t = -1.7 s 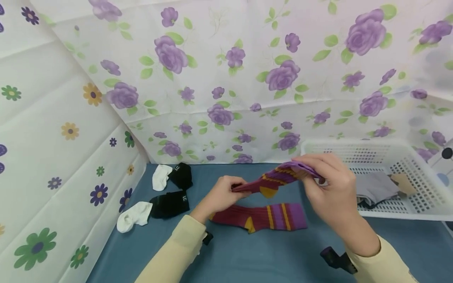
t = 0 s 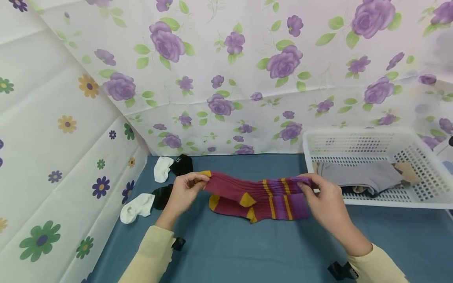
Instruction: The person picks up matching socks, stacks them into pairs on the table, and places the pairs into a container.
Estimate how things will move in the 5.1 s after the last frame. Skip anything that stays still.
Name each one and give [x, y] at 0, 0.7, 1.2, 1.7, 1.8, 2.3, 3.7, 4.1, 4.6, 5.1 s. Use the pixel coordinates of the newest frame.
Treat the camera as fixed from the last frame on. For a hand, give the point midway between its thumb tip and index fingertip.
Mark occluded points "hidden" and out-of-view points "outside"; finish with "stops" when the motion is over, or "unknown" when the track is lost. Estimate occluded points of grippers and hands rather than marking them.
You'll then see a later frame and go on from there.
maroon sock with purple and yellow stripes: [253, 191] [254, 207] [254, 207] [255, 208] [255, 208] [255, 208] [254, 209] stops
left hand: [205, 180] [215, 194] [217, 198] [217, 198] [217, 198] [221, 195] [215, 189] [215, 194] [215, 199] [212, 197]
right hand: [293, 180] [294, 195] [291, 198] [294, 194] [293, 195] [287, 199] [285, 201] [294, 201] [294, 202] [287, 208]

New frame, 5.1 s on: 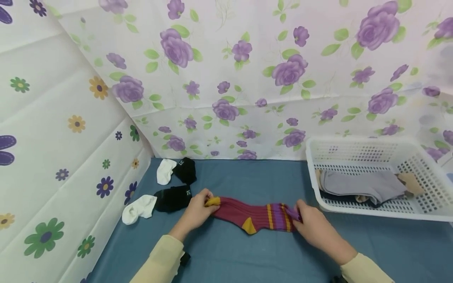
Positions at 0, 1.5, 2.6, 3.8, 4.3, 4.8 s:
maroon sock with purple and yellow stripes: [253, 215] [286, 184] [365, 166] [365, 174] [364, 175] [361, 177]
maroon sock with purple and yellow stripes: [253, 217] [287, 185] [367, 171] [367, 180] [367, 181] [363, 181]
left hand: [214, 200] [233, 175] [311, 166] [322, 170] [324, 177] [315, 175]
right hand: [289, 214] [327, 178] unknown

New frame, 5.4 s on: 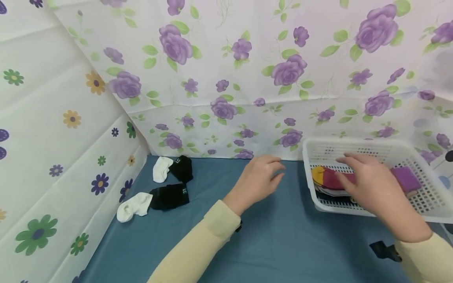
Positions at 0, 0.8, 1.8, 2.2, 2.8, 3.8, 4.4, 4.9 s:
black ankle sock: [169, 197] [169, 197] [171, 193] [178, 198] [240, 201] [274, 196] [264, 204] [260, 193]
left hand: [280, 171] [235, 181] [184, 188] [193, 193] [242, 195] [263, 193] [264, 199] [245, 192]
right hand: [332, 168] [281, 195] [272, 214] [270, 216] [265, 206] [270, 189] [264, 191] [279, 183]

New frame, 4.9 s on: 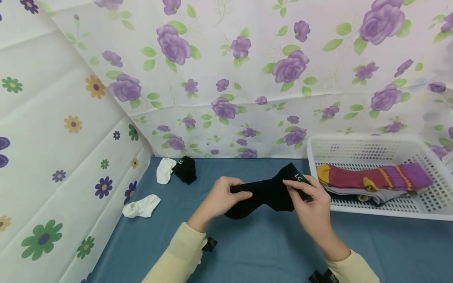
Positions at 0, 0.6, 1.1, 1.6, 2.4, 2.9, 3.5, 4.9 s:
black ankle sock: [263, 194] [250, 194] [250, 200] [253, 201] [256, 203] [254, 208] stops
black ankle sock: [185, 169] [185, 169] [185, 169] [185, 169] [185, 169] [185, 169] [185, 162] [216, 175]
left hand: [247, 193] [228, 192] [226, 196] [232, 195] [235, 202] [229, 188] [197, 162] [213, 171]
right hand: [283, 184] [277, 187] [282, 195] [275, 199] [274, 205] [274, 205] [269, 202] [272, 205]

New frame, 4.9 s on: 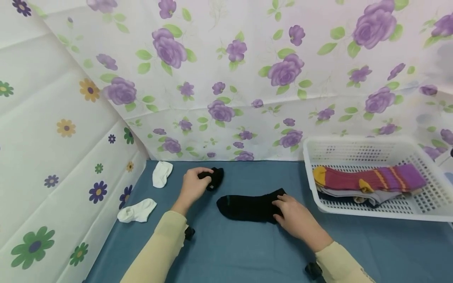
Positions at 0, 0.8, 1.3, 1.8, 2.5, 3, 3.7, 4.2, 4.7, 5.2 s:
black ankle sock: [213, 178] [254, 192] [263, 196] [258, 201] [256, 191] [262, 190] [259, 181] [253, 184] [247, 199] [247, 194]
left hand: [209, 174] [250, 181] [254, 188] [253, 195] [251, 180] [258, 185] [230, 181] [229, 176] [231, 173] [242, 176]
right hand: [269, 207] [252, 194] [261, 192] [261, 193] [255, 191] [258, 186] [282, 171] [269, 188] [258, 198] [254, 190]

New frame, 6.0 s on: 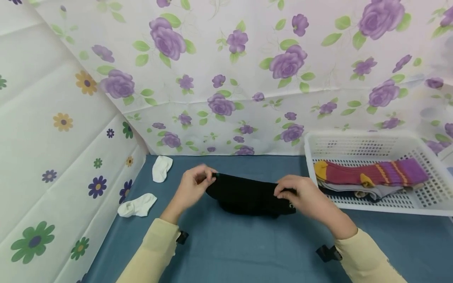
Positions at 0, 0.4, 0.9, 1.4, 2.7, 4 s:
black ankle sock: [249, 193] [249, 189] [254, 192] [254, 199] stops
left hand: [211, 178] [220, 179] [229, 189] [230, 196] [238, 194] [223, 189]
right hand: [274, 193] [268, 188] [278, 184] [278, 192] [265, 194] [280, 190]

